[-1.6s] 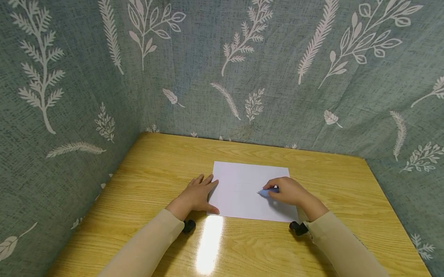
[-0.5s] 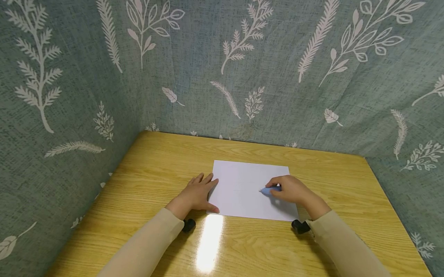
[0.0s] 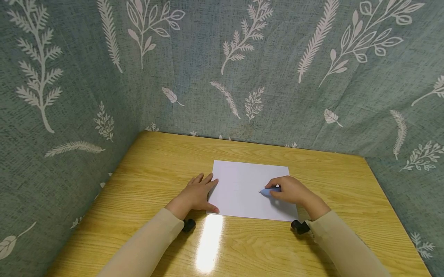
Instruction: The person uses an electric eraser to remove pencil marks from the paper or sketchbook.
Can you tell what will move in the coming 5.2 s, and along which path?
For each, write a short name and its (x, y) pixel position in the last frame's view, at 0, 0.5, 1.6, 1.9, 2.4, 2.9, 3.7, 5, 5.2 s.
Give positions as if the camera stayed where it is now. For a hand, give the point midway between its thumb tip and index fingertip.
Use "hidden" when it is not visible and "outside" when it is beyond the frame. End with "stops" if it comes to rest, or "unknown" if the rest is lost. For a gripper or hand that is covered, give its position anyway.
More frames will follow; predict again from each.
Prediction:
right hand: (262, 190) (261, 190) (258, 190) (258, 190) (257, 190) (256, 190) (255, 189) stops

